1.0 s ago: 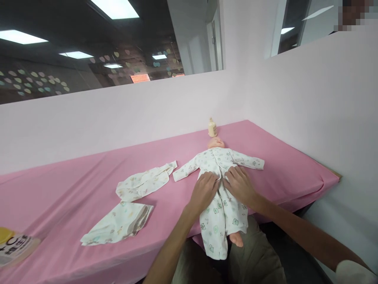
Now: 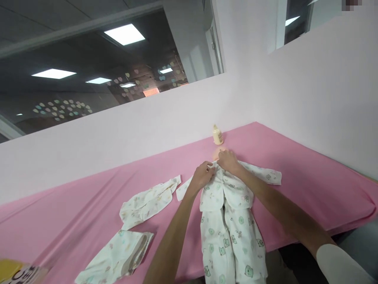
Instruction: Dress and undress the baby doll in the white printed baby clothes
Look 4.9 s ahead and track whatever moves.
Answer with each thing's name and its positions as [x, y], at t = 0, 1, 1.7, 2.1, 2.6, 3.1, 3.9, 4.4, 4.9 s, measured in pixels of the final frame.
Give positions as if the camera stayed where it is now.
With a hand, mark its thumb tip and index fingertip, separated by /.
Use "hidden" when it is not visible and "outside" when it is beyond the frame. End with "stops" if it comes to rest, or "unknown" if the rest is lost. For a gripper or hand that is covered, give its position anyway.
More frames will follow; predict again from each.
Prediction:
white baby shirt with green print: [225, 185] [226, 185] [226, 189] [227, 189] [226, 185] [226, 189] [227, 188] [225, 183] [252, 171]
left hand: [214, 169]/[214, 167] [217, 161]/[216, 166] [218, 171]/[219, 168] [217, 170]/[216, 173] [214, 164]/[217, 167] [220, 179]/[220, 179] [221, 183]/[222, 181] [210, 172]/[216, 175] [185, 175]/[188, 174]

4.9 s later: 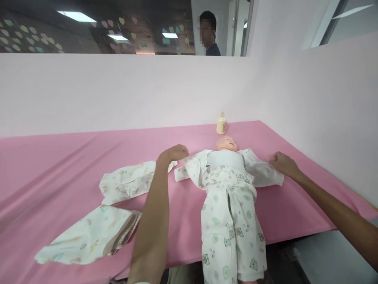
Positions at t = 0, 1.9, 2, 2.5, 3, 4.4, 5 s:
white baby shirt with green print: [248, 166] [199, 177] [198, 178] [255, 169] [258, 171] [265, 177] [266, 178]
baby doll with white body: [228, 177] [230, 175] [228, 174] [228, 172] [228, 170] [224, 170] [223, 169]
left hand: [186, 157]/[188, 156] [190, 169]/[186, 170] [190, 168]/[189, 169] [184, 151]/[185, 148] [246, 161]/[247, 163] [258, 167]/[258, 163] [257, 164]/[256, 163]
right hand: [272, 161]/[273, 161] [192, 162]/[191, 155] [188, 164]/[188, 157] [280, 161]/[277, 166] [279, 171]/[284, 173] [258, 158]/[264, 163] [263, 165]/[264, 163]

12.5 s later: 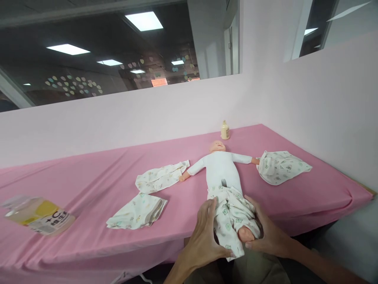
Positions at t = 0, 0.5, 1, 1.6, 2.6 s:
white baby pants with green print: [232, 216] [235, 223] [235, 227] [239, 244] [243, 252]
left hand: [231, 258]/[213, 199] [234, 245]/[219, 189] [227, 254]/[219, 220] [224, 272]/[225, 240] [214, 265]/[217, 241]
right hand: [248, 247]/[245, 195] [248, 247]/[241, 207] [247, 245]/[242, 210] [251, 246]/[244, 215] [270, 275]/[250, 227]

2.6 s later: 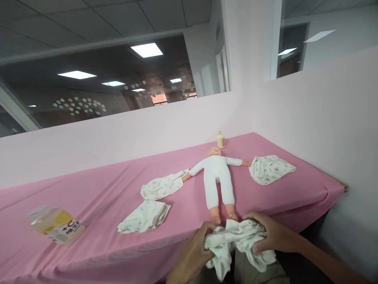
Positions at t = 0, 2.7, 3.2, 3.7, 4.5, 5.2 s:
white baby shirt with green print: [270, 169] [270, 169] [270, 169] [270, 170] [283, 166] [298, 162]
white baby pants with green print: [237, 242] outside [257, 156] [264, 151] stops
left hand: [213, 252]/[215, 234] [229, 241]/[220, 226] [216, 226]/[214, 219] [204, 232]/[204, 228] [204, 228]/[206, 226] [174, 186]/[171, 181]
right hand: [257, 254]/[243, 220] outside/[228, 256] [260, 165]/[258, 157] [269, 158]/[277, 156] unknown

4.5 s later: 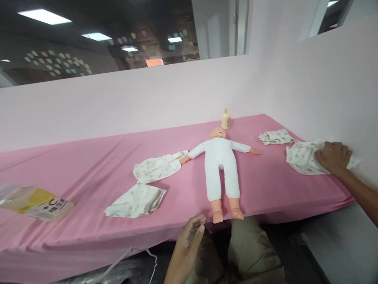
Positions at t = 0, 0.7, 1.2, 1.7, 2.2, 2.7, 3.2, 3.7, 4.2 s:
white baby shirt with green print: [298, 158] [320, 156] [322, 159] stops
white baby shirt with pastel print: [158, 167] [156, 167] [139, 141] [218, 189] [215, 187] [207, 185] [197, 196] [197, 205] [242, 220]
left hand: [203, 226]/[204, 219] [169, 169]/[166, 163] [134, 144]/[135, 140] unknown

